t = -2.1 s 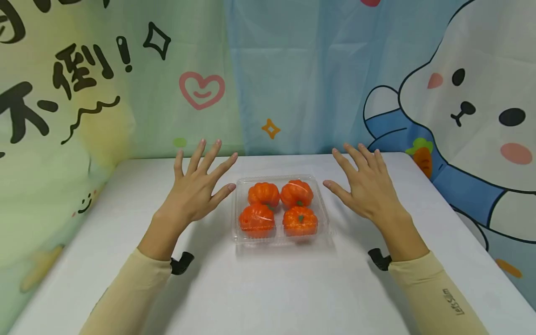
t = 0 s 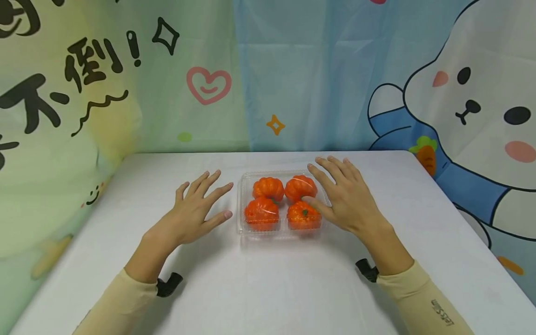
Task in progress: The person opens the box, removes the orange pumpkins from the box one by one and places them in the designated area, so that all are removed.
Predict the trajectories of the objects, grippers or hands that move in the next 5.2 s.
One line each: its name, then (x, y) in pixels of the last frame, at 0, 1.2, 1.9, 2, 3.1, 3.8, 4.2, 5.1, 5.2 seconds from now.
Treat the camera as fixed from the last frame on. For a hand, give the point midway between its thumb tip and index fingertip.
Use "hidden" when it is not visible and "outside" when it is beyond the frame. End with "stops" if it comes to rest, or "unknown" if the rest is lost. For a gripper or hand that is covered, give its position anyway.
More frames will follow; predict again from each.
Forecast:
left hand: (240, 199) (238, 215) (235, 220) (236, 220) (242, 228) (242, 227) (243, 228) (242, 222) (243, 222)
right hand: (312, 183) (272, 209) (261, 227) (261, 228) (263, 236) (262, 230) (263, 226) (262, 218) (262, 218)

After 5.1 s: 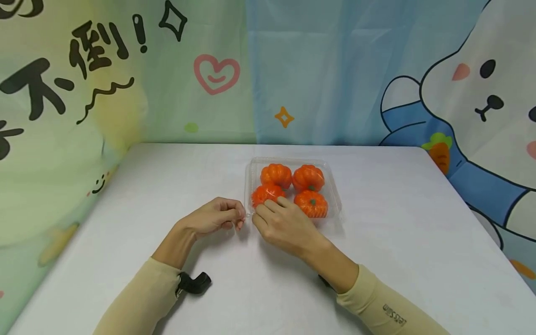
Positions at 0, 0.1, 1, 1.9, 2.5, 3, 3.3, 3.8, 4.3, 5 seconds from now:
right hand: (270, 214) (270, 214) (270, 217) (305, 216) (321, 218) (331, 218) (336, 215) (341, 205) (347, 172) (345, 141)

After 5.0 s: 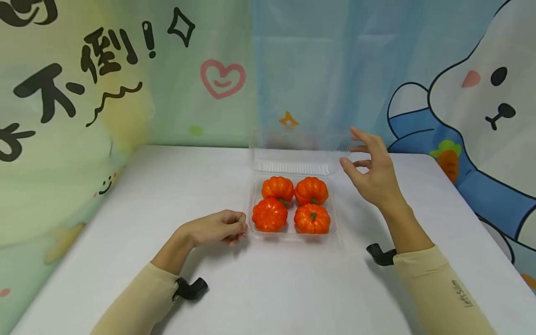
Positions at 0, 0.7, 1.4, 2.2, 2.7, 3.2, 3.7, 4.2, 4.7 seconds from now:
clear plastic clamshell box: (294, 191) (295, 188) (294, 190) (294, 199) (293, 200) stops
small orange pumpkin: (311, 192) (311, 192) (311, 192) (311, 192) (311, 192) (311, 192) (311, 192) (315, 204) (321, 209)
right hand: (350, 147) (346, 144) (337, 157) (332, 167) (330, 172) (320, 186) (314, 197) stops

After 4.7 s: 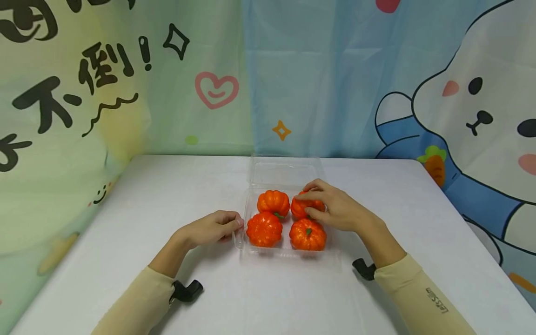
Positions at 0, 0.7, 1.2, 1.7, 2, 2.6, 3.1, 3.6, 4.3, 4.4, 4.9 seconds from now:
small orange pumpkin: (307, 206) (308, 206) (310, 197) (312, 195) (326, 185) (343, 178) (355, 175) (361, 171) (368, 170) stops
right hand: (306, 205) (307, 205) (311, 196) (318, 197) (333, 187) (351, 179) (363, 175) (370, 169) (379, 166) (380, 167) (383, 169)

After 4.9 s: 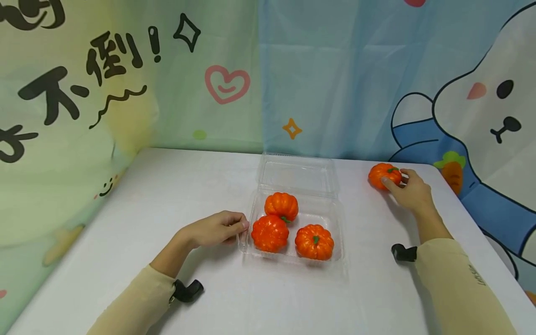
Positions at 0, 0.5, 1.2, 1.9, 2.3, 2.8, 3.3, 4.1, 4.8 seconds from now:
right hand: (397, 173) (401, 172) (390, 178) (370, 186) (362, 191) (348, 203) (333, 218) (324, 233) (319, 240)

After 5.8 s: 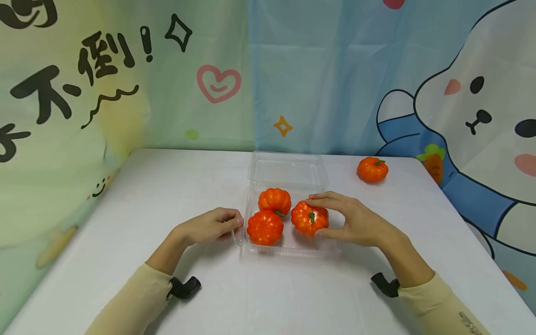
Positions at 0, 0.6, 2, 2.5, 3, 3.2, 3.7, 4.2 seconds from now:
small orange pumpkin: (310, 218) (322, 190) (364, 187) (375, 185) (383, 191) stops
right hand: (318, 217) (329, 193) (369, 188) (382, 186) (388, 187) (389, 188) (389, 188) (393, 181)

